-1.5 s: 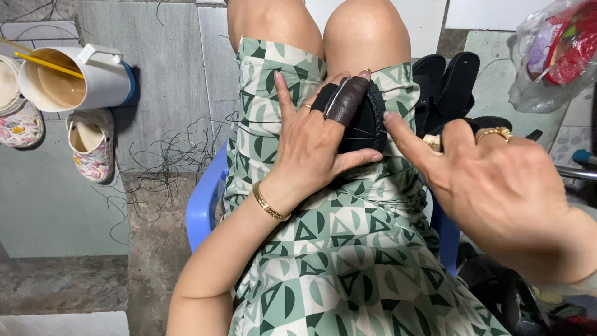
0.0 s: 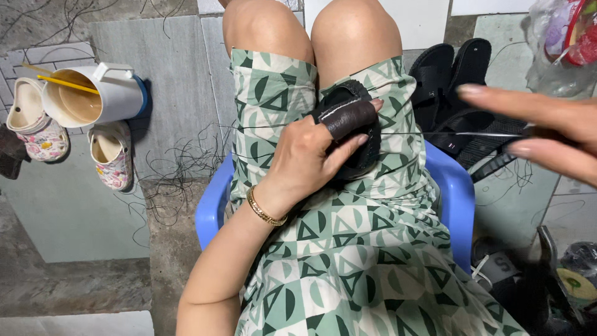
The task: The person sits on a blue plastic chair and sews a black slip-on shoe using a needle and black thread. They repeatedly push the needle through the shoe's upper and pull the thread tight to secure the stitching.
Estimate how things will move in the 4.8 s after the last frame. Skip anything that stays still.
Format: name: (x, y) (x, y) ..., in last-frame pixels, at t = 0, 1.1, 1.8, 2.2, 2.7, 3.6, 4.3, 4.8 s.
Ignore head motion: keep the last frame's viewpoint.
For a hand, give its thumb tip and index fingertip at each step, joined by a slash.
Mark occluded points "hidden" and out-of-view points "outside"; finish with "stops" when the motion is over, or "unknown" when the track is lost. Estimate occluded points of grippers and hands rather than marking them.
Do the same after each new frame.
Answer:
black slip-on sandal: (353, 131) (344, 130) (344, 130) (344, 130) (367, 164) (343, 126) (343, 126) (348, 118)
wooden-handled sewing awl: (527, 133) (458, 148) (463, 128) (475, 123) (441, 170) (500, 121) (462, 118) (432, 147)
black sewing thread: (420, 133) (399, 141) (399, 125) (346, 132) (399, 165) (290, 138) (303, 142) (252, 147)
left hand: (360, 141)/(325, 147) (355, 169)/(360, 141) outside/(222, 0) (314, 89)/(310, 48) (389, 197)/(375, 123) (113, 166)/(114, 137) (298, 172)/(254, 116) (380, 157)/(350, 78)
right hand: (515, 148)/(469, 93) (436, 158)/(405, 123) (461, 117)/(448, 145) (493, 65)/(470, 81) (410, 165)/(397, 156) (493, 132)/(480, 104) (459, 130)/(470, 117) (428, 156)/(392, 134)

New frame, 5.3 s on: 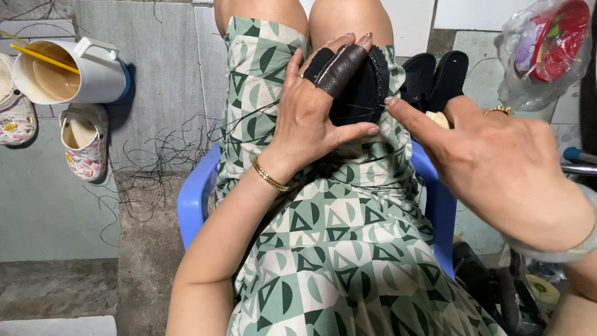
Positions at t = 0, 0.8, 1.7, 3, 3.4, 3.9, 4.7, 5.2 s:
black slip-on sandal: (356, 91) (351, 95) (365, 86) (353, 99) (353, 99) (348, 98) (358, 107) (338, 100)
wooden-handled sewing awl: (435, 119) (414, 126) (430, 121) (460, 136) (425, 168) (441, 129) (458, 167) (550, 166)
black sewing thread: (254, 114) (256, 115) (401, 116) (369, 112) (361, 107) (391, 115) (404, 135) (449, 151)
left hand: (383, 129)/(361, 45) (354, 156)/(334, 144) (374, 125)/(365, 103) (333, 107)/(305, 94) (409, 221)/(414, 199) (356, 123)/(350, 122) (372, 145)/(335, 111) (372, 175)/(364, 176)
right hand: (432, 129)/(397, 99) (398, 125)/(391, 89) (432, 134)/(399, 88) (438, 160)/(433, 121) (416, 178)/(381, 149) (411, 128)/(405, 84) (464, 129)/(452, 153) (587, 110)/(556, 120)

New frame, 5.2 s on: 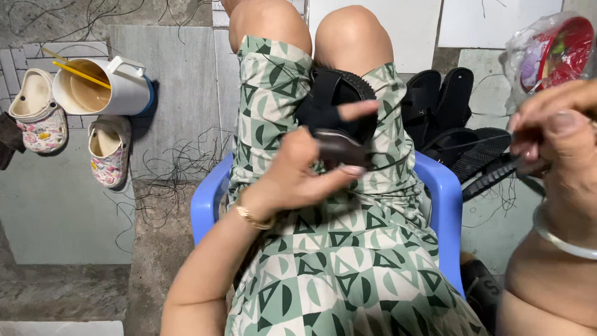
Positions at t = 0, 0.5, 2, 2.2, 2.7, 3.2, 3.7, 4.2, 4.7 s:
black slip-on sandal: (336, 105) (335, 103) (358, 95) (346, 98) (351, 90) (348, 88) (349, 87) (337, 86) (339, 80)
wooden-handled sewing awl: (532, 161) (418, 149) (384, 106) (390, 120) (392, 120) (435, 124) (419, 120) (386, 118) (456, 140)
black sewing thread: (438, 149) (287, 126) (245, 123) (245, 123) (345, 100) (258, 119) (256, 117) (250, 117) (396, 121)
left hand: (363, 167)/(357, 171) (224, 118)/(224, 99) (380, 126)/(364, 52) (363, 137)/(340, 69) (341, 107)/(342, 75) (346, 110)/(340, 53) (352, 110)/(346, 110) (346, 118)/(336, 54) (355, 126)/(334, 117)
right hand: (558, 107)/(536, 119) (407, 156)/(380, 134) (383, 116)/(374, 75) (376, 134)/(380, 81) (385, 125)/(387, 83) (421, 138)/(406, 91) (406, 129)/(384, 106) (377, 121)/(372, 89) (459, 154)/(425, 107)

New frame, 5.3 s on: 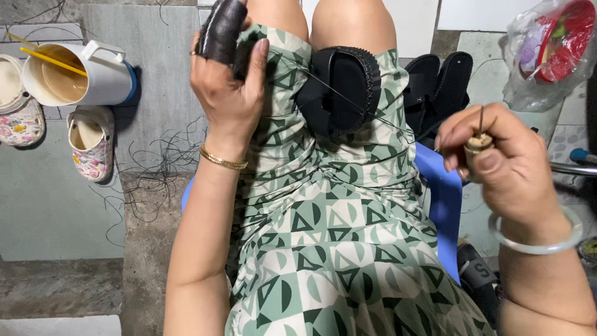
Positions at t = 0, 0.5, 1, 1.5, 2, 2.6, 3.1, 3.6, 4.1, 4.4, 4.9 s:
black slip-on sandal: (340, 91) (340, 91) (344, 90) (337, 87) (337, 87) (347, 88) (353, 91) (354, 90) (354, 76) (363, 76) (352, 91)
wooden-handled sewing awl: (479, 149) (411, 167) (424, 158) (437, 150) (482, 106) (434, 112) (387, 109) (399, 117) (441, 124) (555, 142) (456, 125)
black sewing thread: (345, 98) (337, 87) (371, 119) (348, 97) (384, 111) (346, 107) (346, 107) (363, 86) (399, 113) (433, 116) (375, 107)
left hand: (264, 41)/(246, 24) (373, 195)/(375, 190) (330, 110)/(316, 110) outside (299, 107)/(297, 95) (364, 130)/(333, 47) (377, 125)/(360, 50) (340, 101)/(343, 80) (358, 126)/(352, 112) (377, 115)/(395, 75) (312, 88)/(298, 59)
right hand: (481, 154)/(454, 142) (404, 184)/(366, 140) (549, 49)/(544, 29) (441, 101)/(444, 134) (456, 96)/(453, 76) (418, 125)/(390, 97) (384, 122)/(377, 81) (391, 120)/(392, 85) (443, 131)/(407, 91) (543, 155)/(521, 104) (409, 152)/(435, 96)

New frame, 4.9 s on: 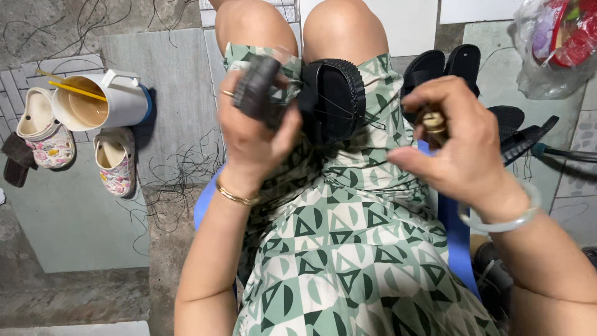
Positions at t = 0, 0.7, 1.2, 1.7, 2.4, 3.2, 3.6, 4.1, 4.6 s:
black slip-on sandal: (331, 101) (334, 98) (326, 91) (333, 89) (316, 115) (342, 123) (350, 107) (353, 112) (338, 116)
wooden-handled sewing awl: (433, 126) (429, 124) (425, 123) (465, 74) (462, 98) (439, 140) (419, 133) (416, 129) (390, 144)
black sewing thread: (354, 114) (387, 113) (363, 97) (386, 101) (256, 139) (258, 151) stops
left hand: (293, 101)/(277, 76) (336, 117)/(302, 128) (199, 24)/(221, 37) (362, 144)/(362, 131) (206, 141)/(179, 115) (367, 157)/(353, 93) (368, 147)/(346, 76) (374, 144)/(358, 81) (358, 167)/(329, 112)
right hand: (388, 156)/(413, 99) (500, 64)/(508, 19) (451, 86)/(432, 124) (461, 26)/(437, 55) (463, 112)/(455, 90) (423, 146)/(416, 119) (409, 145)/(381, 121) (403, 139)/(366, 100) (377, 153)/(369, 113)

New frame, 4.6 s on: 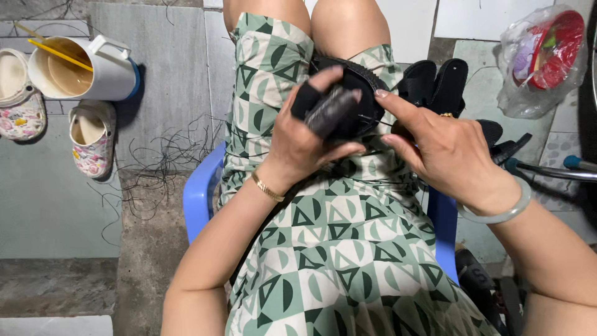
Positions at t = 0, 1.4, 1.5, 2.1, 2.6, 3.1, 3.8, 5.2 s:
black slip-on sandal: (354, 95) (351, 97) (347, 91) (347, 91) (346, 89) (343, 86) (343, 86) (353, 95)
wooden-handled sewing awl: (401, 129) (447, 174) (454, 168) (397, 167) (467, 115) (441, 142) (428, 121) (394, 137)
black sewing thread: (364, 121) (377, 127) (364, 116) (352, 103) (390, 113) (360, 104) (290, 114) (336, 114)
left hand: (369, 148)/(349, 88) (322, 107)/(314, 102) (311, 96)/(302, 84) (383, 175)/(391, 130) (336, 116)/(343, 114) (227, 10)/(239, 36) (147, 105)/(126, 94) (347, 157)/(353, 155)
right hand: (386, 138)/(385, 96) (444, 174)/(427, 177) (450, 163)/(435, 169) (399, 172)/(374, 154) (445, 111)/(450, 74) (442, 105)/(450, 133) (419, 137)/(392, 110) (391, 142)/(390, 114)

